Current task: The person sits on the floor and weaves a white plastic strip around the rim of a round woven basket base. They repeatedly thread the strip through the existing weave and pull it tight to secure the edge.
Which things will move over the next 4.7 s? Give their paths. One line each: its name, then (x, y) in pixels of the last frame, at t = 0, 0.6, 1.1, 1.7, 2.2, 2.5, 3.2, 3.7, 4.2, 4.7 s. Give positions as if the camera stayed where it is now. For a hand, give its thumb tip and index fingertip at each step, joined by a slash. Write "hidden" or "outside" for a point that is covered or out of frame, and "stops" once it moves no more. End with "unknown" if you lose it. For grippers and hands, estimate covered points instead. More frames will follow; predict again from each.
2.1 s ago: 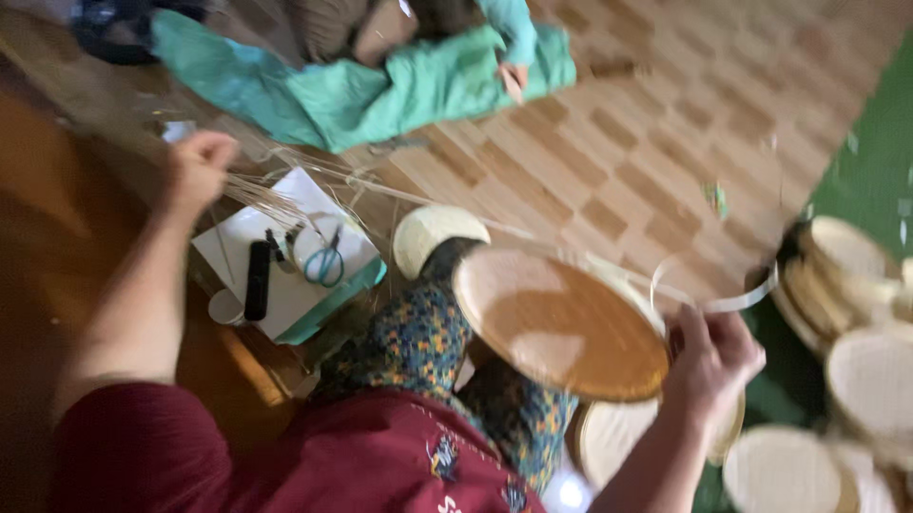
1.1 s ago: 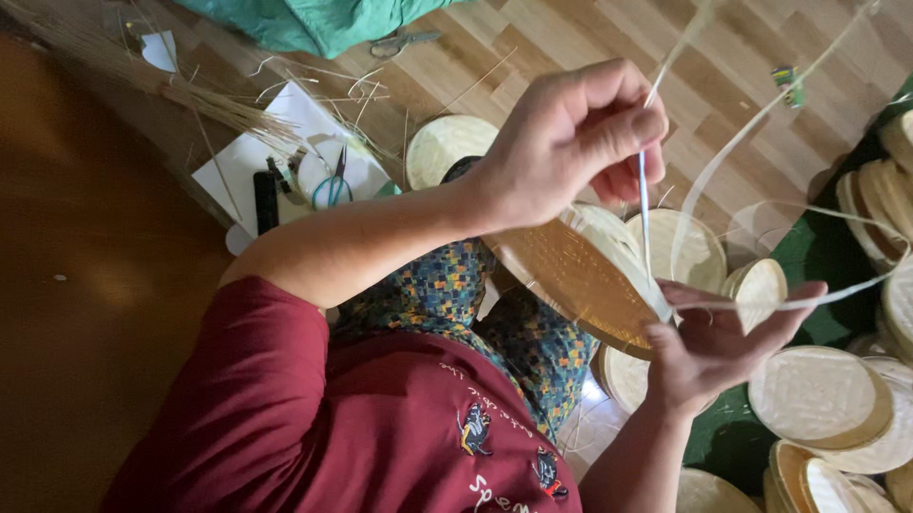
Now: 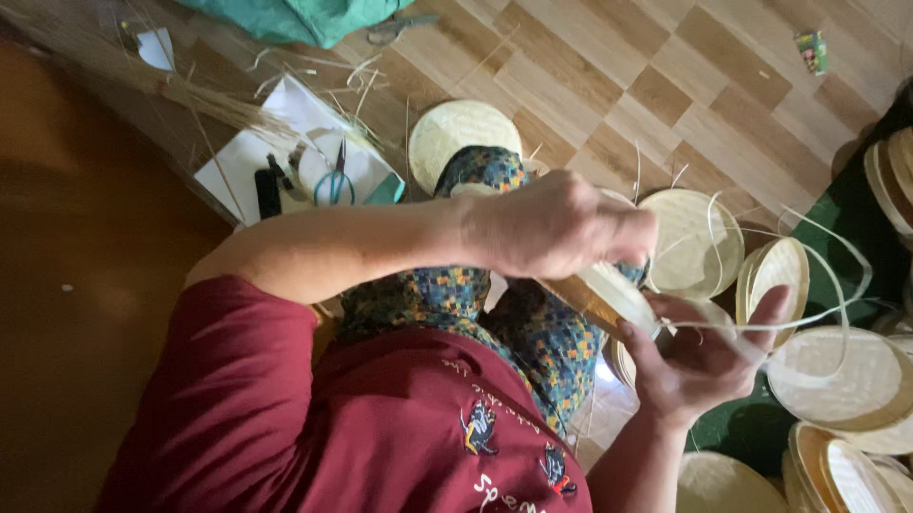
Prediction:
round woven bamboo basket: (592, 288) (587, 243) (576, 232) (727, 242) (695, 279) (744, 298) (725, 300) (710, 285) (741, 297) (734, 301)
long white plastic strip: (756, 331) (779, 231) (782, 175) (591, 235) (753, 377) (555, 397) (591, 495) (725, 361) (543, 369) (843, 402)
left hand: (641, 261)/(628, 258) (603, 239)/(598, 225) (643, 206)/(649, 212) (362, 245)/(353, 246) (719, 301)/(728, 293) (561, 321)/(558, 304) (650, 289)/(648, 288) (721, 314)/(755, 297) (539, 196)/(567, 191) (794, 326)/(810, 301)
right hand: (626, 319)/(784, 297) (775, 283)/(771, 272) (659, 212)/(675, 203) (887, 254)/(912, 241) (841, 305)/(864, 297) (888, 339)/outside (839, 336)/(864, 326) (821, 312)/(843, 296) (878, 339)/(896, 323) (840, 329)/(872, 301)

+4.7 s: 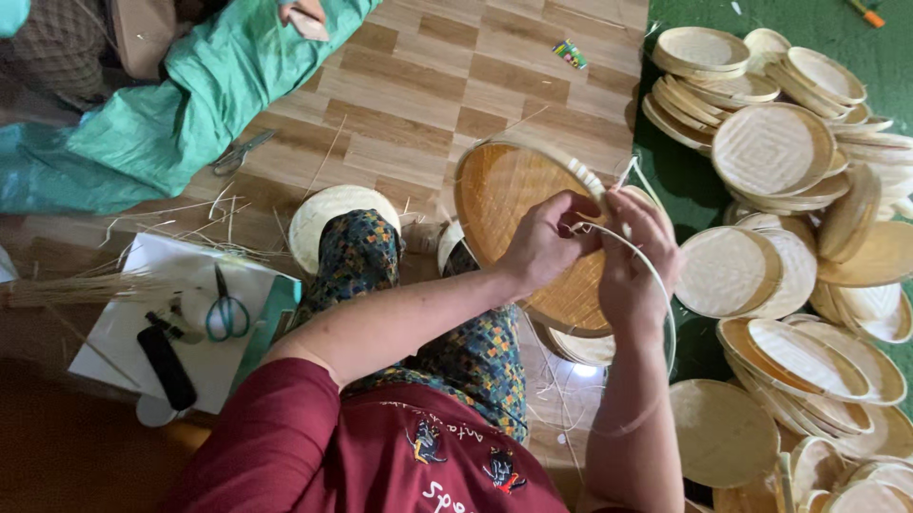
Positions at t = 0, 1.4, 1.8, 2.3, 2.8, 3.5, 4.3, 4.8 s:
round woven bamboo basket: (545, 235) (517, 242) (486, 269) (491, 280) (490, 276) (525, 251) (573, 223) (546, 213)
long white plastic strip: (649, 268) (516, 352) (481, 396) (477, 403) (535, 385) (585, 326) (463, 257) (560, 269)
left hand: (601, 235)/(601, 213) (505, 320)/(537, 302) (538, 366)/(560, 335) (527, 363)/(544, 324) (538, 329)/(555, 302) (538, 289)/(555, 276) (235, 304)/(236, 304) (540, 247)/(542, 209)
right hand: (612, 219)/(614, 191) (571, 251)/(580, 237) (541, 311)/(549, 307) (529, 324)/(540, 326) (534, 316)/(540, 320) (574, 267)/(596, 270) (670, 195)/(672, 198) (627, 182)/(642, 171)

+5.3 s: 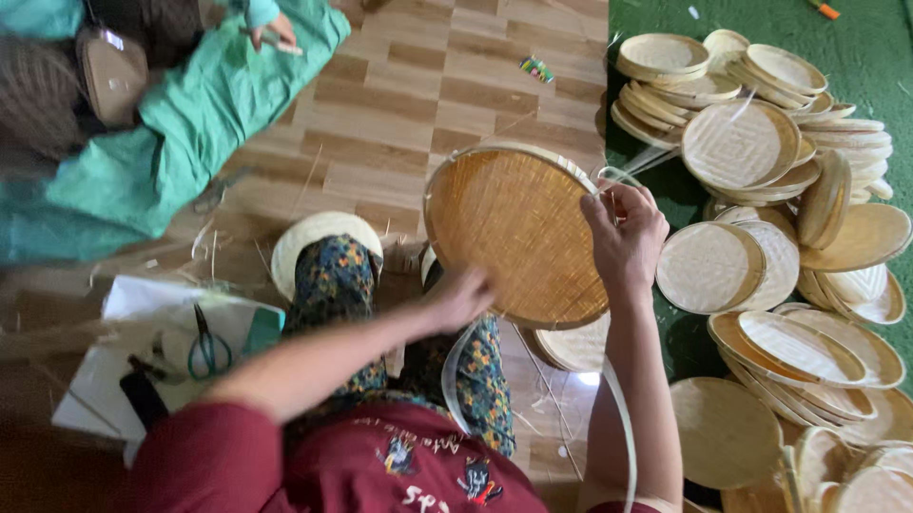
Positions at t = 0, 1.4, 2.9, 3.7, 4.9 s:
round woven bamboo basket: (521, 237) (432, 231) (408, 305) (405, 304) (414, 294)
long white plastic strip: (464, 349) (501, 131) (434, 248) (420, 267) (432, 244)
left hand: (498, 292)/(490, 294) (402, 132)/(404, 133) (410, 284)/(403, 287) (409, 253)/(421, 233) (417, 236)/(410, 230)
right hand: (587, 198)/(602, 187) (469, 204)/(459, 196) (451, 247)/(462, 247) (460, 251)/(450, 237) (445, 226)/(451, 222)

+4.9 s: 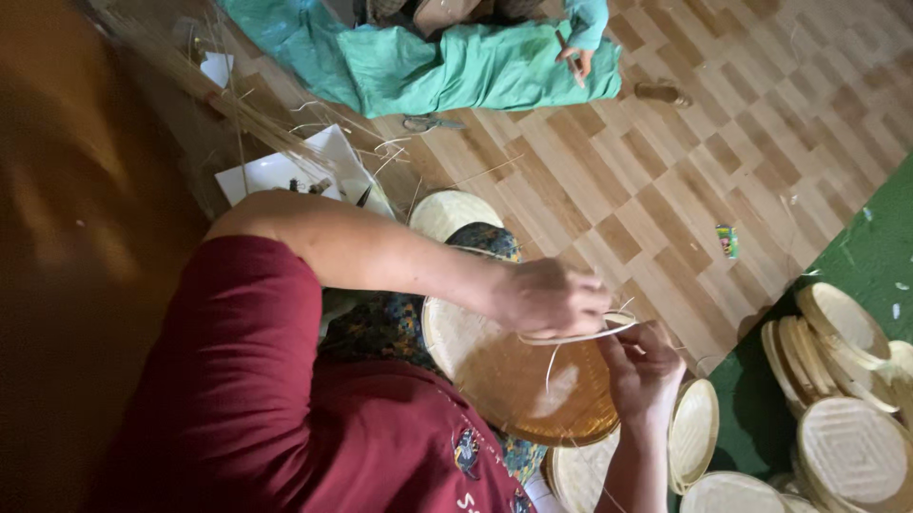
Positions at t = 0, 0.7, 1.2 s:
left hand: (587, 329)/(584, 318) (628, 289)/(614, 286) (519, 245)/(518, 240)
right hand: (602, 334)/(610, 335) (615, 329)/(624, 330) (626, 342)/(636, 332)

